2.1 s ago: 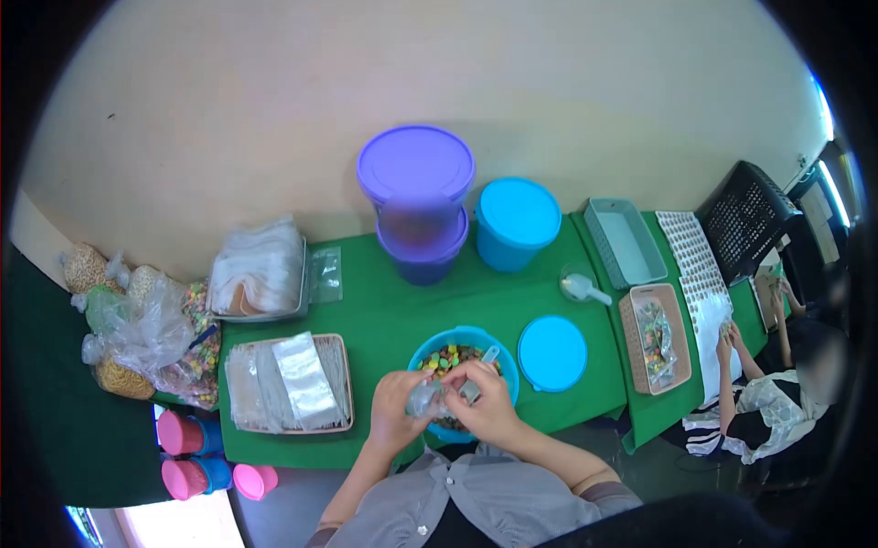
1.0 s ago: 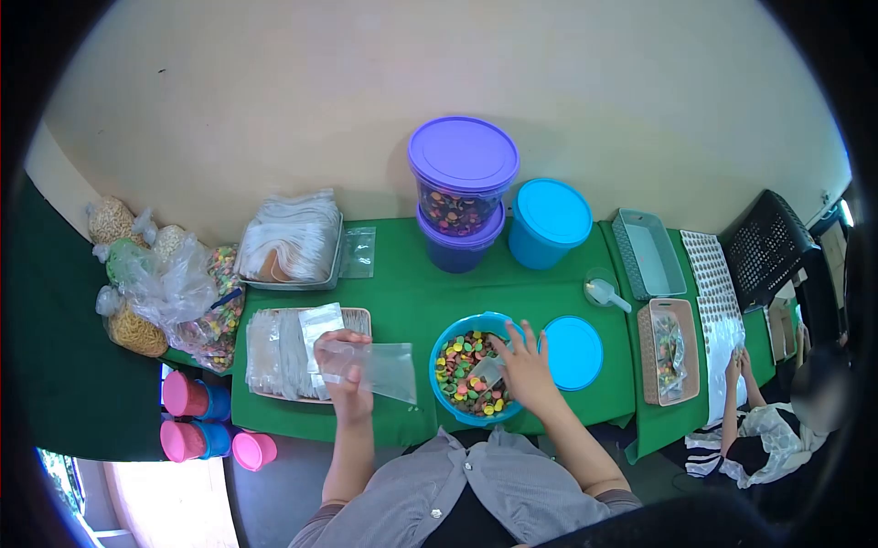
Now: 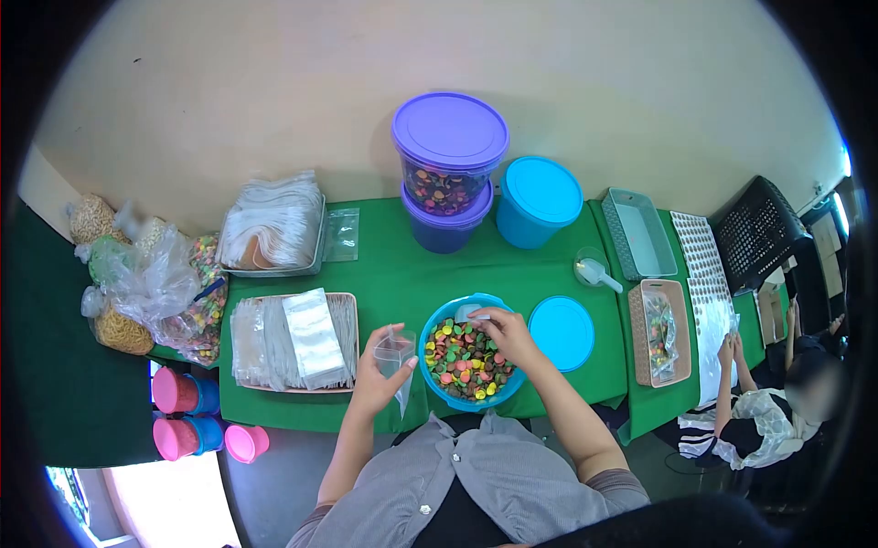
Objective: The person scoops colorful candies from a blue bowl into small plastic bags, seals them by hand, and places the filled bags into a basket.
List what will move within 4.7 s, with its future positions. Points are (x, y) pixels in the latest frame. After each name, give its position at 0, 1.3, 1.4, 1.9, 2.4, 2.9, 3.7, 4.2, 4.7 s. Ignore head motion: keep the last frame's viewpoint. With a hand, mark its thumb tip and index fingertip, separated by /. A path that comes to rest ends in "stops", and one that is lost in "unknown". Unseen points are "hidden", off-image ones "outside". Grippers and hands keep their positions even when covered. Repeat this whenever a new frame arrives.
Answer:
translucent plastic candy scoop: (471, 316) (486, 340) (492, 338) (476, 353) (459, 348) (482, 344) (516, 347) (525, 335) (501, 372)
small clear zip bag: (397, 363) (419, 345) (420, 346) (420, 346) (418, 348) (410, 350) (466, 356) (436, 345) (425, 346)
left hand: (415, 363)/(400, 329) (436, 351)/(414, 323) (437, 351)/(415, 323) (435, 351)/(416, 324) (434, 348)/(414, 327) (423, 352)/(397, 322) (484, 380)/(480, 331) (459, 353)/(443, 324) (444, 351)/(420, 324)
right hand: (483, 323)/(474, 317) (495, 326)/(491, 329) (496, 327)/(491, 329) (495, 340)/(487, 343) (488, 340)/(480, 340) (518, 338)/(506, 336) (537, 338)/(536, 331) (547, 333)/(549, 326) (503, 364)/(504, 363)

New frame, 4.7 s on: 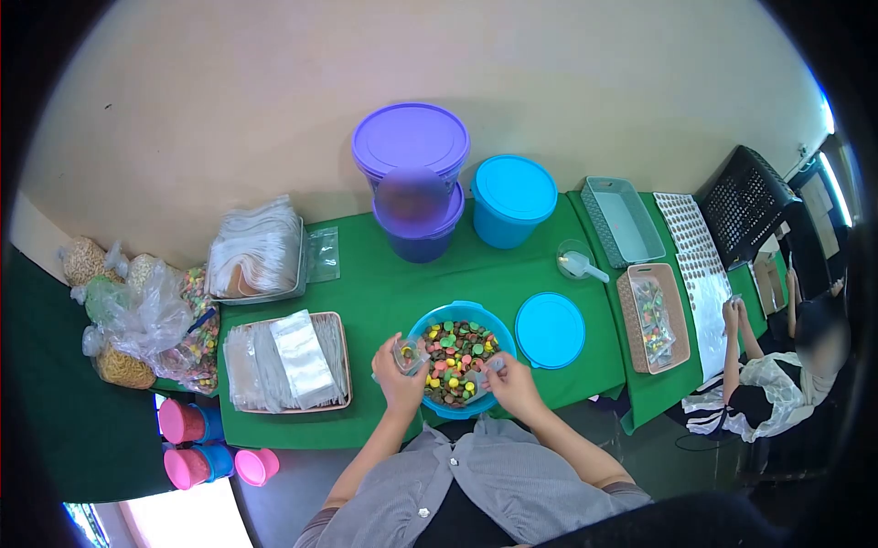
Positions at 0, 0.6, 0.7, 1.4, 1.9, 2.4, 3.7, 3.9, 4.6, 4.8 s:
translucent plastic candy scoop: (484, 377) (469, 348) (479, 339) (486, 346) (492, 350) (486, 362) hidden hidden hidden hidden
small clear zip bag: (406, 358) (395, 355) (404, 354) (435, 366) (440, 368) (439, 371) (446, 377) (446, 382) (462, 376) (448, 379)
left hand: (426, 361)/(398, 337) (412, 359)/(385, 334) (420, 363)/(397, 332) (453, 384)/(443, 342) (459, 387)/(450, 341) (463, 389)/(453, 344) (436, 361)/(435, 358) (438, 363)/(438, 364) (414, 376)/(426, 361) (454, 397)/(448, 377)
right hand: (486, 369)/(488, 367) (499, 338)/(496, 337) (511, 330)/(507, 330) (516, 339)/(516, 326) (523, 340)/(522, 328) (518, 358)/(523, 341) (454, 365)/(450, 354) (452, 367)/(447, 357) (480, 371)/(467, 354) (458, 399)/(459, 371)

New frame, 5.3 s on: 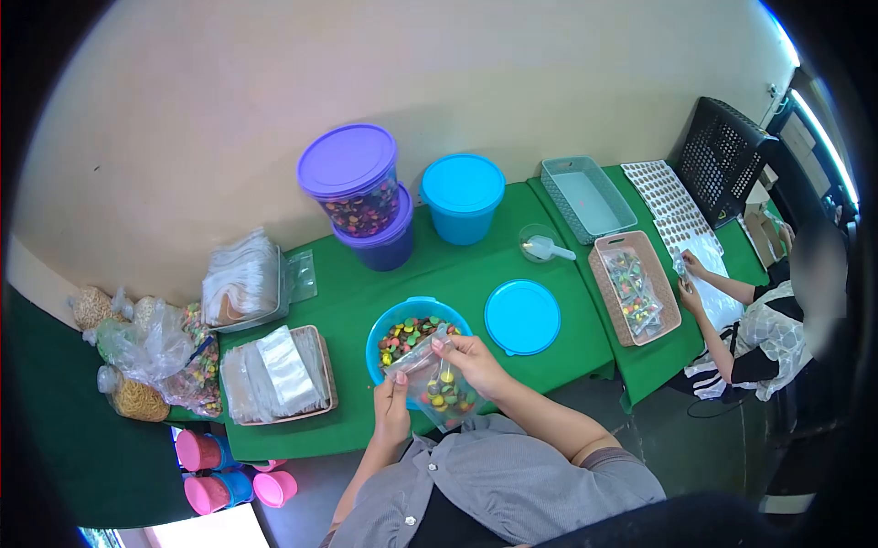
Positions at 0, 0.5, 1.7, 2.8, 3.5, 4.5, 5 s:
small clear zip bag: (438, 382) (658, 276) hidden hidden hidden hidden hidden
small clear zip bag: hidden hidden (285, 369) (285, 398) (367, 389) (419, 364) (414, 361)
left hand: (401, 373)/(415, 364) (534, 349)/(537, 339) (389, 444)/(374, 428) (268, 421)/(275, 408) (354, 397)/(344, 394) (425, 372)/(408, 339) (430, 364)/(395, 335)
right hand: (436, 344)/(425, 356) (651, 271)/(650, 266) (565, 354)/(567, 334) (289, 423)/(273, 420) (370, 399)/(370, 393) (424, 359)/(429, 366) (424, 373)/(416, 320)

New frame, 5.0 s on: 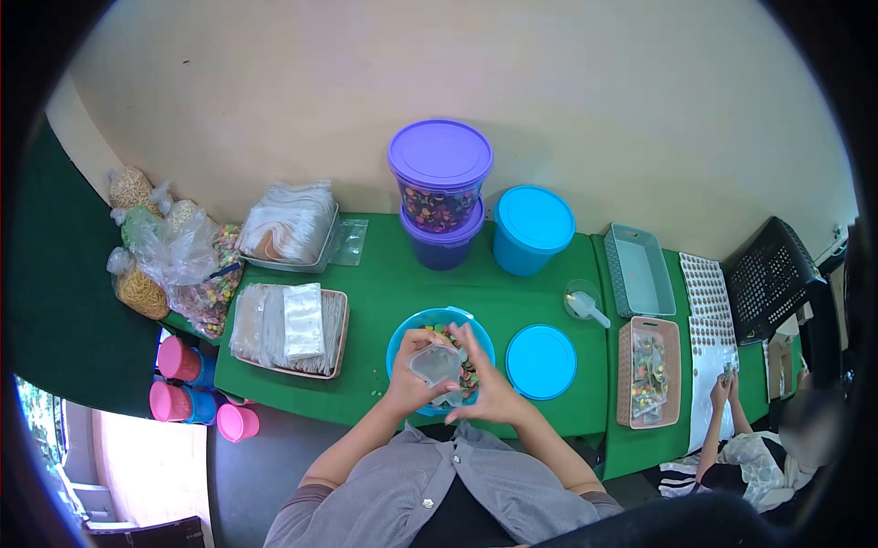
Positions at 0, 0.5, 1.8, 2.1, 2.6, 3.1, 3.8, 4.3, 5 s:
translucent plastic candy scoop: (448, 370) (448, 370) (443, 353) (440, 343) (446, 347) (452, 361) (455, 363) (498, 347) (489, 350)
small clear zip bag: (438, 370) (398, 358) (390, 349) (388, 348) (387, 348) (396, 367) (389, 359) (448, 355) (466, 363)
left hand: (460, 383)/(437, 343) (408, 356)/(377, 327) (404, 343)/(379, 333) (402, 343)/(378, 332) (403, 343)/(377, 333) (408, 363)/(387, 350) (400, 363)/(382, 336) (461, 371)/(453, 334) (472, 379)/(462, 339)
right hand: (448, 387)/(461, 337) (450, 378)/(448, 337) (445, 354)/(450, 355) (441, 327)/(442, 331) (458, 326)/(451, 333) (460, 343)/(453, 351) (491, 350)/(479, 352) (537, 329)/(525, 328) (500, 332)/(504, 341)

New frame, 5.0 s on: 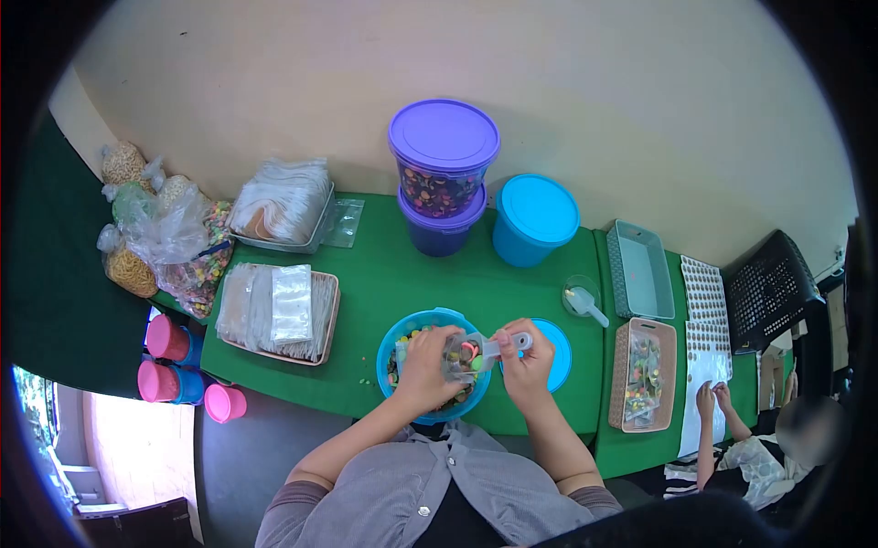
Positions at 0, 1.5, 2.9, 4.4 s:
translucent plastic candy scoop: (487, 349) (425, 360) (490, 358) hidden
small clear zip bag: (460, 358) (354, 324) (430, 362) (457, 387)
left hand: (466, 376)/(458, 335) (378, 321)/(346, 300) (445, 382)/(440, 338) (450, 356)/(451, 355)
right hand: (500, 331)/(503, 340) (454, 342)/(442, 347) (532, 344)/(518, 350) (467, 360)/(465, 357)

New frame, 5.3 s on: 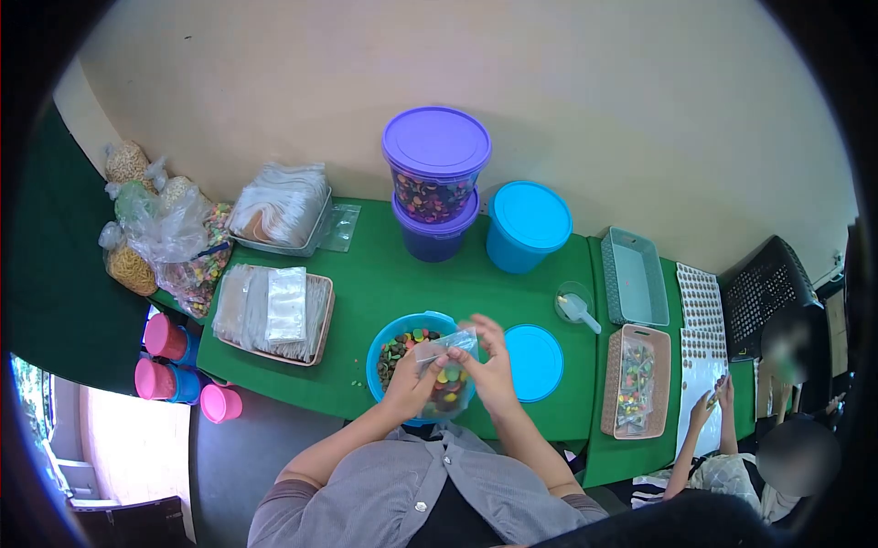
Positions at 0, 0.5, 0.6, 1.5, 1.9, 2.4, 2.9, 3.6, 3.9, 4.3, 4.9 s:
small clear zip bag: (446, 374) (519, 359) (600, 344) hidden hidden hidden hidden hidden hidden hidden hidden
small clear zip bag: hidden (299, 302) (299, 302) (286, 306) (428, 326) (412, 364) (418, 369) (401, 367) (384, 368) (381, 368) (392, 359)
left hand: (444, 361)/(451, 356) (434, 353)/(448, 354) (400, 332)/(417, 334) (305, 335)/(304, 323) (384, 352)/(389, 336) (424, 357)/(409, 332) (438, 380)/(442, 349) (423, 374)/(403, 346) (385, 364)/(369, 331) (390, 357)/(356, 330) (406, 352)/(363, 318)
right hand: (454, 348)/(466, 331) (557, 340)/(547, 337) (628, 348)/(622, 342) (530, 313)/(534, 298) (434, 326)/(424, 327) (443, 352)/(451, 331) (433, 381)/(439, 367) (407, 410)/(420, 343) (412, 391)/(417, 348) (419, 369)/(404, 378) (434, 348)/(420, 349)

